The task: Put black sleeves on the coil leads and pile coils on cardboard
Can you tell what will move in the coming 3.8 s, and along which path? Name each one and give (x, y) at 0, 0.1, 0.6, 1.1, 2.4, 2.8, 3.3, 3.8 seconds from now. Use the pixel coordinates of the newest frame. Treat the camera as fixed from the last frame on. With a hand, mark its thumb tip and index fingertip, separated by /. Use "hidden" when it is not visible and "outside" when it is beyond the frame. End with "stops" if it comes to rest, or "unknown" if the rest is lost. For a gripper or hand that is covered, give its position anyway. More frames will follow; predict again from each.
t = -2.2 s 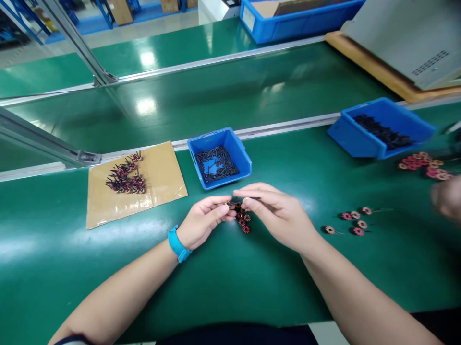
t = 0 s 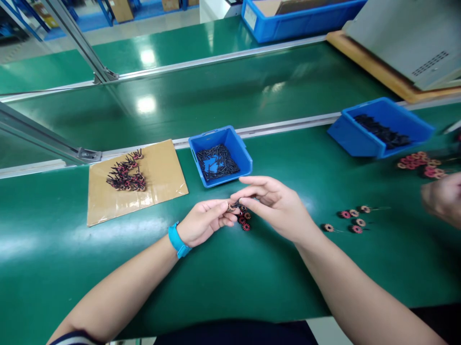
wire-wound ring coil: (232, 205) (232, 204) (213, 192) (174, 198) hidden hidden hidden hidden
wire-wound ring coil: (246, 227) (246, 227) (246, 227) (246, 227) (246, 227) (244, 226) (222, 205) (223, 206)
short black sleeves: (237, 202) (237, 201) (215, 188) (177, 193) hidden hidden hidden hidden
short black sleeves: hidden hidden hidden hidden hidden (218, 153) (238, 188) (240, 188)
left hand: (230, 205)/(237, 205) (230, 204)/(236, 204) (211, 187)/(222, 193) (173, 196)/(179, 193) (242, 239)/(232, 224) (250, 232)/(243, 226) (226, 210)/(226, 199) (224, 209)/(230, 199)
right hand: (240, 200)/(239, 181) (242, 199)/(239, 177) (215, 220)/(205, 210) (222, 166)/(218, 168) (221, 154)/(214, 156) (221, 149)/(214, 152) (242, 191)/(244, 185) (241, 192)/(244, 187)

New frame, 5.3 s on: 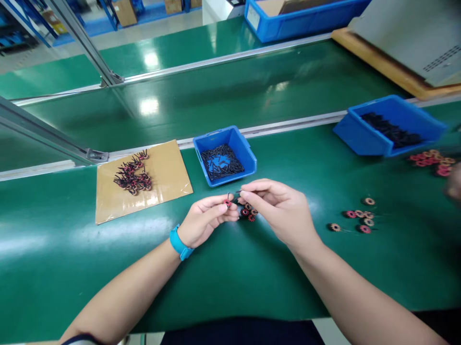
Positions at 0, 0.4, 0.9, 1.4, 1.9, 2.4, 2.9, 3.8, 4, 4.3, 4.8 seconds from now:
wire-wound ring coil: (228, 203) (228, 203) (228, 202) (229, 203) (230, 203) (231, 207) (212, 212) hidden hidden hidden hidden
wire-wound ring coil: hidden hidden hidden hidden hidden hidden (244, 214) (244, 214) (244, 212) (234, 211) (221, 208)
short black sleeves: (238, 193) (238, 197) (233, 196) (242, 193) (239, 196) (236, 204) (210, 207) hidden hidden hidden hidden
short black sleeves: hidden hidden hidden hidden hidden hidden hidden hidden hidden (224, 158) (244, 173)
left hand: (229, 207)/(233, 197) (228, 206)/(231, 195) (229, 205)/(227, 196) (227, 203)/(231, 200) (228, 204)/(232, 201) (230, 207)/(233, 203) (215, 224)/(206, 213) (221, 223)/(216, 217) (247, 220)/(243, 207) (240, 217)/(239, 208) (225, 211)/(223, 201)
right hand: (241, 195)/(244, 191) (240, 197)/(241, 195) (242, 198)/(233, 189) (250, 196)/(247, 177) (250, 198)/(245, 176) (250, 197)/(236, 175) (224, 161)/(220, 167) (216, 164)/(226, 174) unknown

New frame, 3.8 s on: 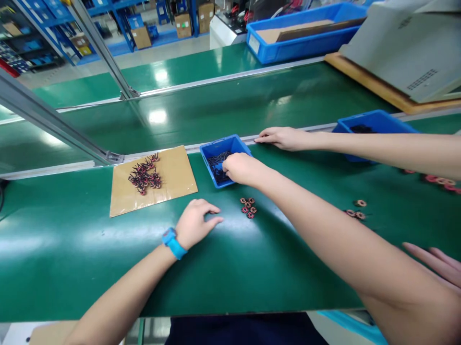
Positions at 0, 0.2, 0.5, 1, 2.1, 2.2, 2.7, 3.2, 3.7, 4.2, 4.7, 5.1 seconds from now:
wire-wound ring coil: (244, 210) (244, 209) (235, 207) (223, 201) (222, 200) (222, 200) (220, 200) (223, 201) (223, 201) (222, 197) (225, 201) (226, 201)
short black sleeves: hidden hidden (226, 160) (243, 172) (235, 189) (234, 189) (227, 195) (232, 192) (231, 192) (240, 187) (235, 189) (232, 194)
left hand: (223, 218)/(219, 213) (247, 217)/(244, 205) (240, 212)/(239, 205) (226, 204)/(225, 197) (228, 208)/(221, 199) (228, 208)/(221, 199) (227, 207)/(219, 200) (229, 209)/(223, 201) (229, 210)/(223, 201) (224, 202)/(222, 198) (225, 203)/(228, 200) (225, 203)/(228, 201)

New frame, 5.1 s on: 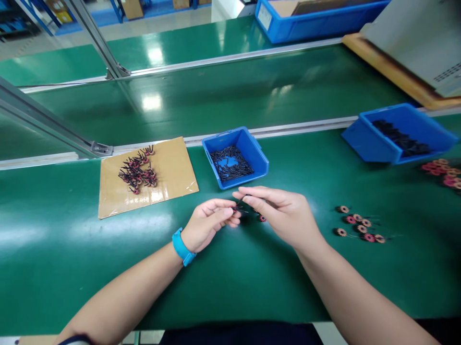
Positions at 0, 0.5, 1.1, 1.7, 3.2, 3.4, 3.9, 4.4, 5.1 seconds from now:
wire-wound ring coil: (235, 208) (236, 209) (152, 197) hidden hidden hidden hidden hidden hidden
short black sleeves: (241, 199) (240, 208) (155, 193) hidden hidden hidden hidden hidden hidden
short black sleeves: hidden hidden hidden hidden (242, 188) (239, 188) (237, 189) (237, 189) (235, 196)
left hand: (233, 210)/(235, 206) (235, 213)/(234, 206) (160, 202)/(154, 198) (197, 207)/(190, 205) (229, 209)/(226, 199) (231, 211)/(226, 200) (232, 212)/(228, 200) (233, 212)/(228, 201) (233, 212)/(226, 196)
right hand: (245, 198)/(234, 191) (251, 168)/(240, 166) (227, 166)/(228, 170) (212, 148)/(211, 140) (242, 191)/(242, 185) (240, 193)/(241, 186) (239, 193)/(238, 187) (238, 193)/(236, 188) (243, 194)/(232, 191)

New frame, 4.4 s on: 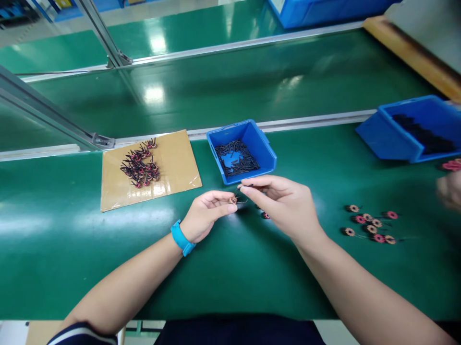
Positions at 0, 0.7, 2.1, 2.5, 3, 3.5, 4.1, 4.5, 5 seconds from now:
wire-wound ring coil: (233, 199) (232, 198) (228, 197) (230, 198) (217, 199) (131, 196) (133, 184) stops
wire-wound ring coil: hidden hidden hidden hidden (259, 205) (259, 205) (259, 205) (260, 202) (234, 197)
short black sleeves: (242, 185) (240, 192) (231, 195) (231, 195) (221, 199) (134, 191) hidden hidden hidden
short black sleeves: hidden hidden hidden hidden hidden hidden (232, 146) (244, 142) (251, 154)
left hand: (237, 208)/(232, 197) (237, 209)/(230, 192) (236, 206)/(226, 195) (238, 210)/(229, 197) (219, 207)/(215, 195) (139, 197)/(133, 195) (211, 209)/(203, 201) (262, 207)/(263, 200) (236, 202)/(234, 195)
right hand: (243, 189)/(241, 184) (248, 190)/(237, 186) (235, 195)/(238, 173) (237, 197)/(234, 194) (237, 166)/(229, 159) (237, 161)/(231, 163) outside (250, 141)/(249, 136) (252, 153)/(254, 153)

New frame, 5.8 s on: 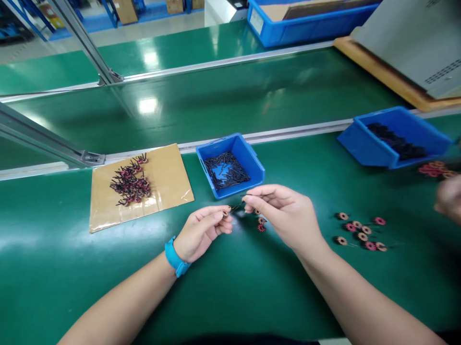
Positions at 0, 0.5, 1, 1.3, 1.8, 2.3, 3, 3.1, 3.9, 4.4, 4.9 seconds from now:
wire-wound ring coil: (226, 213) (226, 214) (227, 214) (228, 214) (231, 216) (231, 215) (230, 214) (229, 214) (231, 221) stops
short black sleeves: (241, 202) (238, 207) (237, 208) (236, 208) (236, 207) (238, 210) (238, 209) (239, 209) (243, 208) (244, 208) (247, 213)
left hand: (224, 214)/(229, 210) (225, 214)/(230, 210) (225, 215)/(230, 211) (226, 217)/(230, 208) (229, 221)/(230, 210) (228, 218)/(232, 208) (227, 218)/(232, 209) (227, 218)/(232, 209) (229, 219)/(237, 217) stops
right hand: (244, 199)/(248, 197) (241, 202)/(246, 200) (240, 203)/(245, 201) (238, 204)/(242, 203) (238, 206)/(242, 205) (239, 208)/(243, 207) (240, 209)/(242, 207) (241, 209)/(242, 206) (248, 208)/(247, 207) (250, 208)/(246, 205) (253, 212)/(242, 193)

